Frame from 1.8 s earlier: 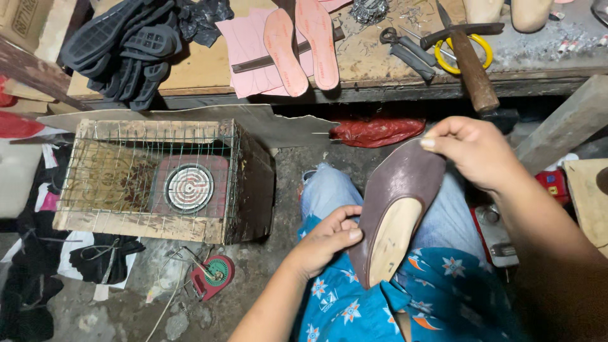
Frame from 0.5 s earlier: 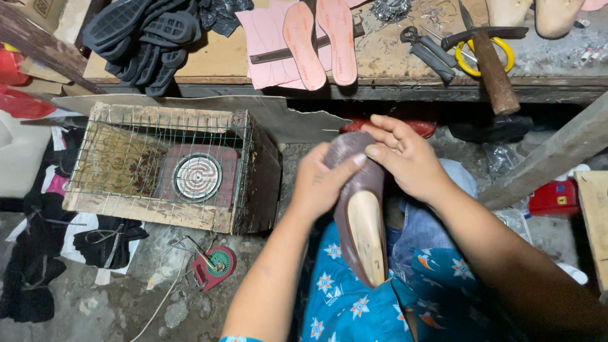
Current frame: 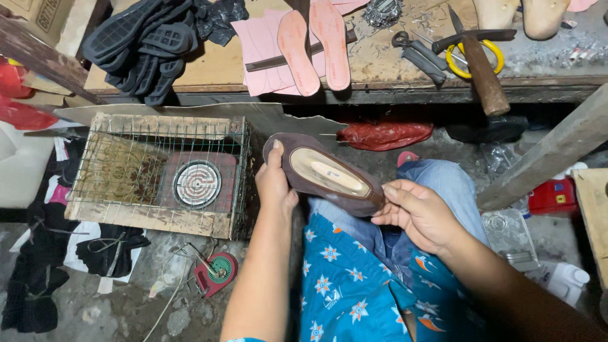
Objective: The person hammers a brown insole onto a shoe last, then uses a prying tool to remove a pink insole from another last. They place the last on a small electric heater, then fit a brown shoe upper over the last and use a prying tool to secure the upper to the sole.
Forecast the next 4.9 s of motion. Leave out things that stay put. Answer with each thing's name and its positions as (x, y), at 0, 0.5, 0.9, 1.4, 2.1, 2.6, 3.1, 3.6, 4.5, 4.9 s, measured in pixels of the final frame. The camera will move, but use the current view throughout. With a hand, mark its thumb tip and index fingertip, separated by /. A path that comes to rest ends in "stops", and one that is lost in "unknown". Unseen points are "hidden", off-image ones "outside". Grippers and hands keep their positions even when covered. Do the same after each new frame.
wooden shoe last with brown upper and pink insole: (328, 177) (338, 201) (347, 202) (350, 200) (340, 189) (342, 191) (345, 194) (342, 197) (345, 177) (367, 190)
left hand: (276, 143)/(287, 144) (315, 150)/(325, 155) (325, 153)/(333, 160) (321, 154)/(330, 157) (302, 155)/(315, 153) (301, 158)/(311, 156) (304, 159)/(312, 159) (303, 160)/(309, 157) (377, 197)/(349, 174) (371, 197)/(333, 162)
right hand: (393, 189)/(383, 194) (377, 207)/(356, 216) (381, 207)/(366, 214) (384, 203)/(364, 207) (393, 215)/(386, 218) (384, 225)/(389, 186) (384, 224)/(386, 192) (383, 242)/(385, 196) (379, 188)/(383, 143) (384, 182)/(390, 140)

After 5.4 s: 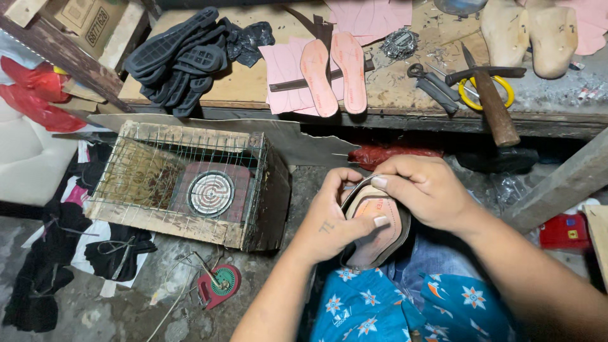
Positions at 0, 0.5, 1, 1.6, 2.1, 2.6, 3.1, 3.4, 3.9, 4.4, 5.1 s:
wooden shoe last with brown upper and pink insole: (375, 220) (371, 219) (348, 198) (345, 175) (355, 181) (394, 202) (398, 202) (368, 180) (341, 172) (338, 179) (331, 179)
gray-handled pincers: (433, 87) (433, 87) (432, 84) (451, 49) (418, 195) (443, 225) (441, 216) (385, 179) (344, 155) (344, 178) (348, 194)
left hand: (380, 221)/(364, 178) (374, 209)/(376, 185) (345, 181)/(345, 164) (340, 161)/(336, 143) (357, 175)/(348, 147) (406, 208)/(407, 181) (413, 211)/(412, 179) (360, 172)/(360, 144) (321, 142)/(327, 129) (317, 163)/(324, 143) (314, 155)/(310, 146)
right hand: (383, 182)/(377, 181) (381, 188)/(374, 181) (437, 106)/(446, 94) (474, 74)/(466, 75) (419, 215)/(396, 193) (439, 252)/(430, 231) (439, 239)/(438, 215) (384, 200)/(398, 182) (338, 169)/(360, 161) (356, 207)/(367, 189) (353, 213)/(355, 190)

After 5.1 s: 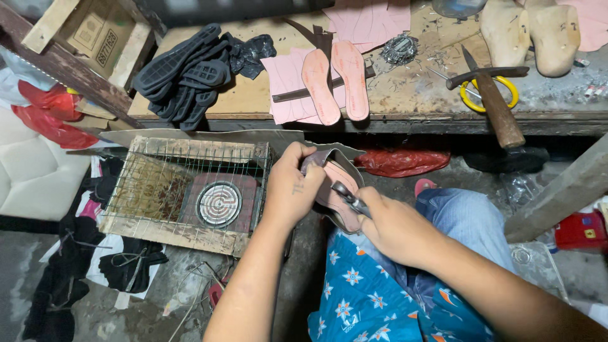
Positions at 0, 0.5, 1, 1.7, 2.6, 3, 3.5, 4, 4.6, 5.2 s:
wooden shoe last with brown upper and pink insole: (336, 186) (346, 186) (374, 190) (405, 230) (412, 230) (409, 227) (379, 195) (360, 200) (381, 208) (399, 237)
gray-handled pincers: (353, 201) (407, 106) (417, 105) stops
wooden-handled hammer: (496, 105) (496, 105) (491, 90) (532, 244) (510, 241) (512, 241) (496, 115) (479, 85) (500, 94) (500, 94)
left hand: (318, 164)/(314, 155) (324, 162)/(322, 142) (377, 180)/(374, 155) (421, 220)/(419, 218) (426, 220)/(427, 218) (424, 221)/(422, 218) (375, 185)/(376, 160) (348, 186)/(348, 166) (349, 189)/(362, 183) (380, 214)/(389, 205)
right hand: (359, 220)/(361, 197) (404, 120)/(411, 88) (474, 107)/(499, 84) (510, 255)/(518, 237) (489, 253)/(496, 243) (501, 249)/(506, 242) (496, 139)/(507, 111) (477, 96)/(486, 73) (405, 248)/(414, 236) (430, 203)/(416, 197)

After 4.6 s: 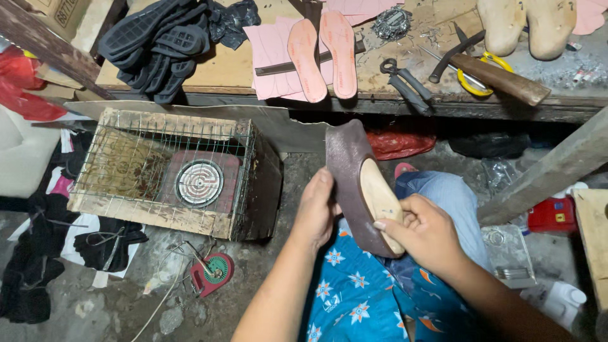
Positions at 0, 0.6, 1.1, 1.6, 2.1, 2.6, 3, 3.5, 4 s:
wooden shoe last with brown upper and pink insole: (365, 190) (381, 220) (388, 224) (388, 231) (405, 239) (398, 172) (383, 192) (387, 199) (384, 199)
gray-handled pincers: (407, 84) (407, 84) (407, 84) (407, 84) (407, 84) (410, 88) (410, 82) (457, 177) (482, 211)
left hand: (333, 171)/(347, 164) (363, 196)/(373, 188) (357, 199)/(365, 199) (355, 203)/(369, 204) (375, 208)/(429, 216) (413, 196)/(389, 158) (413, 199)/(404, 170) (407, 198)/(400, 173) (404, 200)/(403, 178)
right hand: (386, 230)/(397, 219) (414, 187)/(400, 180) (423, 196)/(415, 191) (415, 198)/(404, 198) (430, 202)/(413, 200) (416, 115)/(423, 95) (404, 91)/(415, 88) (467, 192)/(452, 172) (478, 228)/(468, 192)

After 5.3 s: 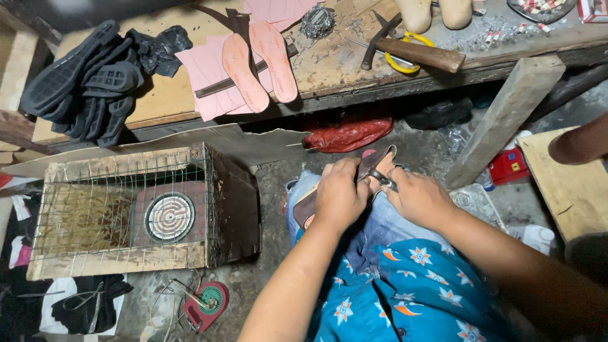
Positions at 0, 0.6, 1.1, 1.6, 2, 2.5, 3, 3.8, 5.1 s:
wooden shoe last with brown upper and pink insole: (350, 185) (353, 186) (354, 186) (359, 160) (310, 200) (334, 185) (340, 187) (343, 188) (320, 195)
gray-handled pincers: (386, 181) (388, 190) (384, 190) (404, 146) (334, 185) (340, 200) (352, 223) (337, 211) (389, 172)
left hand: (365, 182)/(360, 163) (368, 175)/(363, 164) (374, 191)/(361, 165) (362, 156)/(345, 128) (307, 213)/(296, 190) (314, 214)/(308, 192) (325, 225)/(319, 199) (318, 207)/(315, 190) (278, 200)/(273, 188)
right hand: (386, 192)/(395, 177) (399, 204)/(405, 191) (387, 202)/(389, 183) (377, 166)/(393, 140) (332, 195)/(324, 180) (336, 207)/(334, 184) (357, 238)/(354, 211) (351, 231)/(355, 216) (373, 184)/(386, 171)

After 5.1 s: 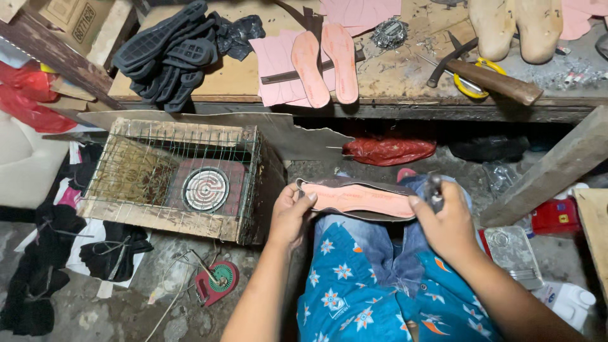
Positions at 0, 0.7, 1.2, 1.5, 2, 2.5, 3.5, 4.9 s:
wooden shoe last with brown upper and pink insole: (357, 199) (346, 186) (347, 184) (360, 178) (378, 181) (399, 172) (406, 194) (415, 191)
gray-handled pincers: (434, 192) (387, 230) (375, 208) (403, 216) (422, 217) (431, 210) (471, 220) (467, 202)
left hand: (314, 195)/(312, 183) (353, 197)/(348, 162) (355, 185)/(347, 163) (367, 184)/(359, 157) (384, 193)/(379, 160) (401, 181)/(391, 149) (453, 197)/(453, 170) (436, 194)/(438, 160)
right hand: (414, 200)/(430, 190) (385, 240)/(359, 221) (360, 218)/(357, 201) (397, 218)/(375, 196) (421, 225)/(390, 196) (412, 200)/(399, 193) (460, 228)/(465, 229) (463, 218)/(466, 192)

